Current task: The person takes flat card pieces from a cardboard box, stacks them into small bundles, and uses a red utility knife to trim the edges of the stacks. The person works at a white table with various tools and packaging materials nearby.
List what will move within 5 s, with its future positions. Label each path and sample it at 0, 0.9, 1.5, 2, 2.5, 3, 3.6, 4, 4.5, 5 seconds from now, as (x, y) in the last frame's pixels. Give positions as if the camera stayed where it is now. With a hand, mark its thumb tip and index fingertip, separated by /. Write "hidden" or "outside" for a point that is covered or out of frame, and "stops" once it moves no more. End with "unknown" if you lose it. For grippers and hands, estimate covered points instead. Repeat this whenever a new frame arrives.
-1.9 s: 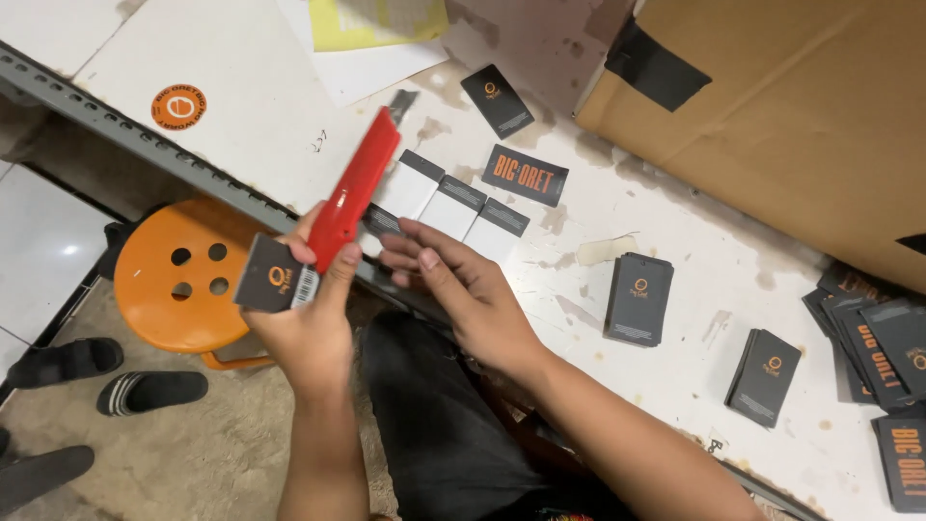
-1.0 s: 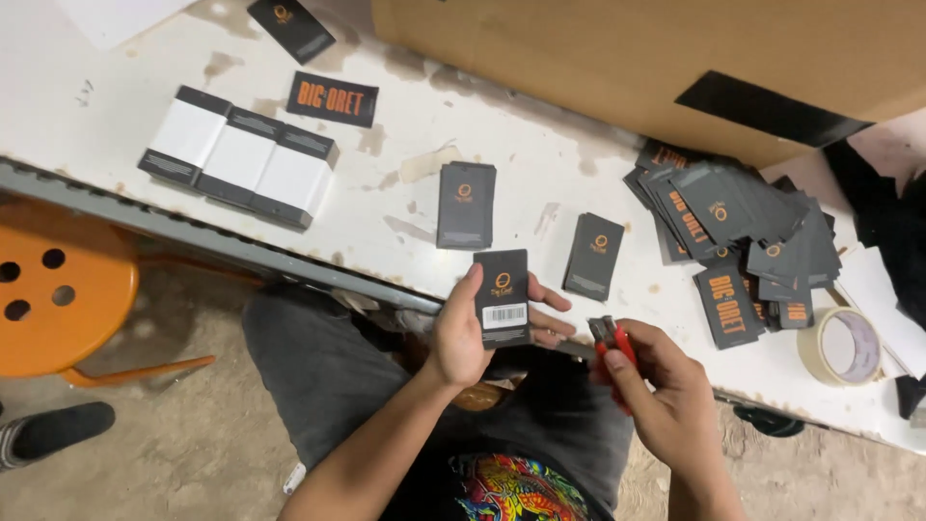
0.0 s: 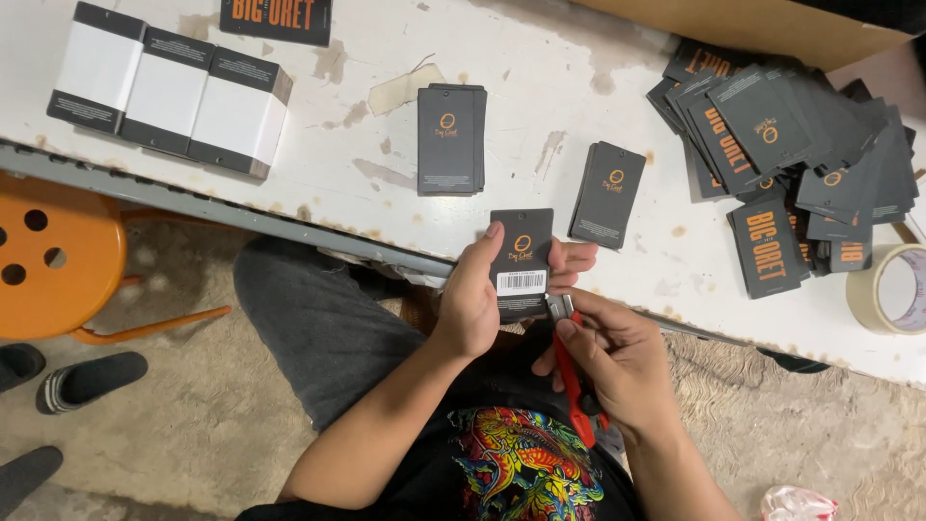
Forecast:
left hand: (494, 227)/(566, 266) (498, 228)/(564, 267) (499, 224)/(561, 270) (505, 222)/(563, 275) (507, 234)/(563, 289) (510, 229)/(565, 281) (514, 234)/(569, 286) (510, 225)/(564, 282) (511, 228)/(568, 286) (521, 229)/(572, 286)

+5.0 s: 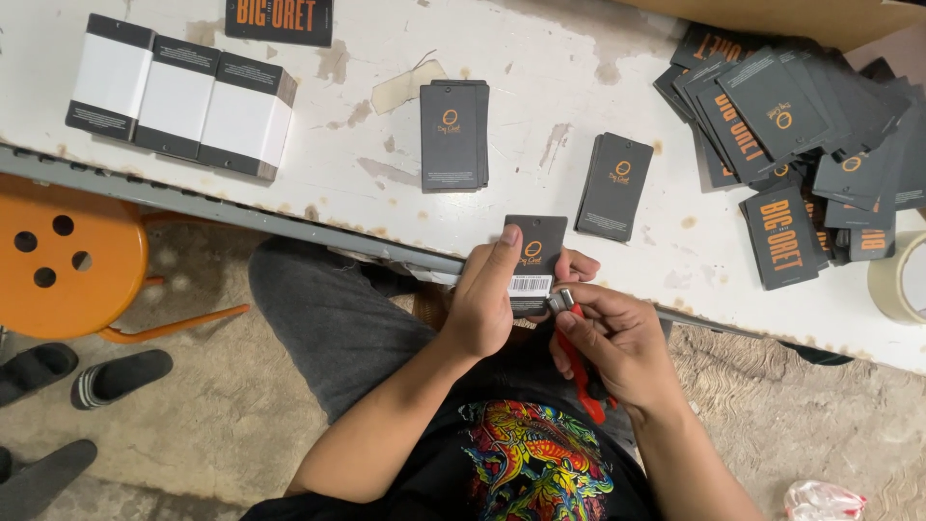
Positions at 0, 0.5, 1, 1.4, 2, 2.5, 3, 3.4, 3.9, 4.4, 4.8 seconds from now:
red utility knife: (579, 359) (578, 361) (578, 359) (577, 353) (577, 356) (579, 351) (606, 342) (629, 335) stops
black card tag with orange logo: (531, 266) (526, 265) (530, 268) (530, 268) (531, 265) (536, 265) (521, 272) (551, 312) (564, 338) (582, 344) (575, 338)
white barcode sticker: (530, 285) (526, 284) (530, 286) (531, 288) (532, 283) (536, 287) (534, 285) (557, 310) hidden hidden hidden
left hand: (520, 227)/(574, 283) (514, 225)/(567, 280) (523, 231)/(573, 285) (506, 257)/(539, 260) (518, 236)/(570, 286) (527, 234)/(577, 285) (468, 271)/(562, 266) (548, 341)/(596, 298) (576, 366)/(623, 298) (604, 396)/(618, 266) (601, 387)/(617, 263)
right hand: (560, 318)/(548, 296) (562, 324)/(548, 305) (561, 320)/(548, 298) (561, 320)/(550, 299) (561, 314)/(547, 292) (560, 316)/(546, 294) (576, 314)/(580, 304) (591, 296)/(601, 300) (606, 296)/(608, 302) (615, 295)/(610, 304) (614, 301)/(611, 306)

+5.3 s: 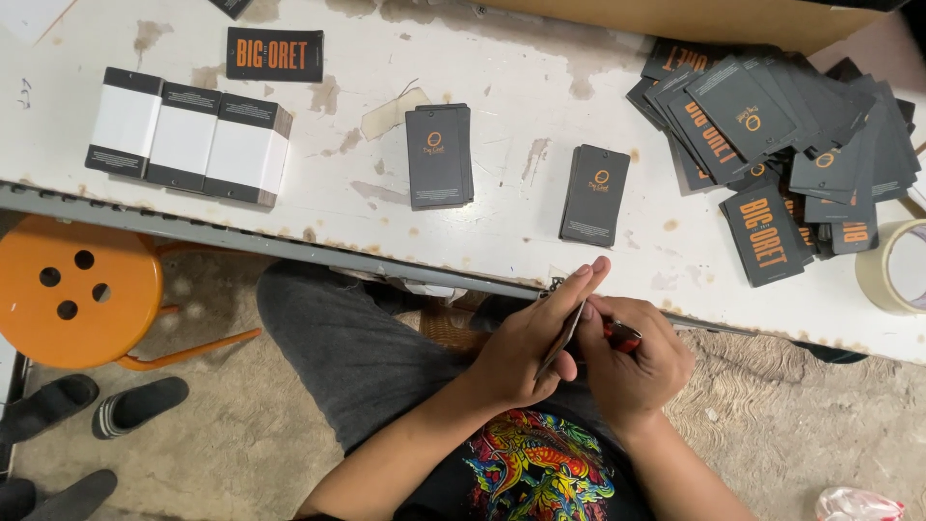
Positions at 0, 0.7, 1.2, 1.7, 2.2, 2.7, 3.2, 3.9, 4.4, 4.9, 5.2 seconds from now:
red utility knife: (621, 337) (619, 334) (621, 343) (624, 357) (614, 356) (615, 355) (620, 356) (619, 353) (621, 353) (622, 357) (630, 352)
black card tag with orange logo: (560, 342) (572, 342) (543, 283) (557, 286) (579, 268) (584, 267) (575, 268) stops
white barcode sticker: hidden hidden (558, 293) (568, 303) (576, 284) (581, 287) hidden hidden hidden (572, 289) (577, 286)
left hand: (580, 384)/(592, 263) (570, 397)/(610, 271) (544, 294)/(550, 249) (568, 302)/(555, 286) (570, 311)/(582, 295) (573, 305)/(578, 295) (573, 299)/(572, 295) (566, 297)/(566, 297) (569, 297)/(569, 307) (565, 300)/(565, 303) (580, 295)/(576, 281)
right hand: (589, 296)/(592, 308) (605, 294)/(599, 309) (594, 304)/(596, 299) (598, 316)/(603, 312) (582, 315)/(588, 313) (581, 315)/(587, 310) (580, 319)/(587, 320) (580, 317)/(584, 318) (587, 317)/(586, 313) (590, 320)/(591, 312) (599, 316)/(599, 308)

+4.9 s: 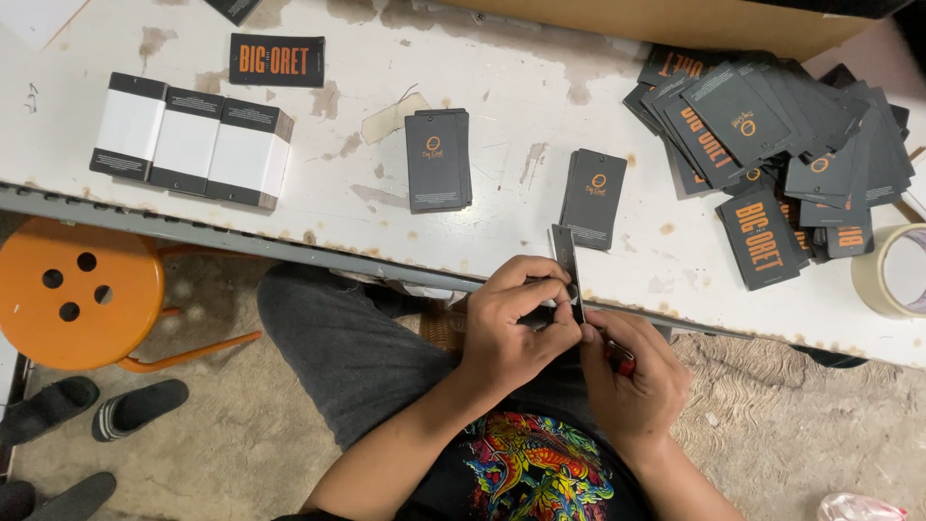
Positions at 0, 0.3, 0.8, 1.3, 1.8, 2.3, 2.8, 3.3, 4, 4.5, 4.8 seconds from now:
red utility knife: (621, 360) (628, 355) (628, 353) (630, 348) (636, 344) (634, 343) (625, 339) (627, 340) (628, 339) stops
black card tag with orange logo: (569, 274) (571, 272) (570, 273) (566, 274) (565, 272) (567, 267) (583, 268) (590, 267) (595, 270) (603, 271) (606, 272)
left hand: (564, 303)/(564, 306) (579, 298)/(575, 285) (579, 301)/(579, 300) (570, 302)/(569, 301) (569, 300)/(571, 296) (580, 298)/(567, 283) (585, 294)/(581, 293) (575, 292)/(570, 299) (563, 288)/(562, 299) (557, 290)/(557, 300) (554, 291)/(552, 302)
right hand: (589, 323)/(590, 316) (598, 320)/(598, 312) (595, 319)/(595, 311) (603, 315)/(597, 307) (609, 311)/(606, 303) (606, 308)/(604, 302) (601, 302)/(594, 320) (605, 305)/(598, 318) (613, 300)/(604, 308) (622, 296)/(611, 318) (627, 294)/(612, 322)

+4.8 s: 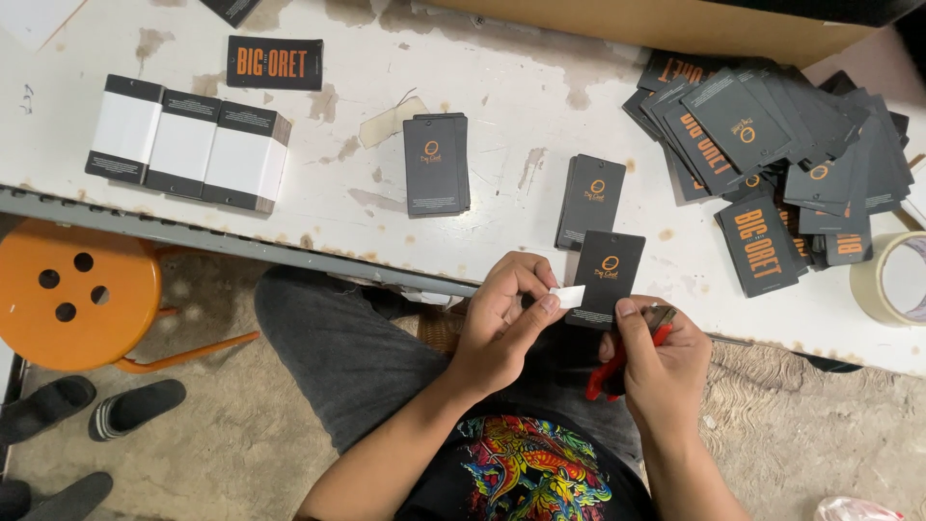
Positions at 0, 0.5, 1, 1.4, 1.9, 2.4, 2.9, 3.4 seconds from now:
red utility knife: (631, 353) (628, 356) (658, 352) (657, 352) (622, 401) (639, 360) (654, 330) (610, 308)
black card tag with orange logo: (605, 279) (634, 272) (652, 272) (642, 272) (591, 318) (598, 280) (611, 263) (477, 229)
white barcode sticker: (567, 297) (491, 300) (466, 335) hidden hidden hidden hidden hidden
left hand: (552, 299)/(550, 310) (473, 293)/(498, 275) (441, 348)/(475, 324) (498, 346)/(496, 328) (581, 361)/(580, 352) (593, 318)/(594, 304) (590, 303)/(585, 254) (472, 233)/(487, 244)
right hand: (626, 302)/(611, 330) (655, 294)/(653, 306) (676, 296)/(667, 305) (664, 296)/(656, 301) (600, 347)/(603, 350) (614, 306)/(610, 314) (620, 293)/(619, 303) (567, 268)/(568, 257)

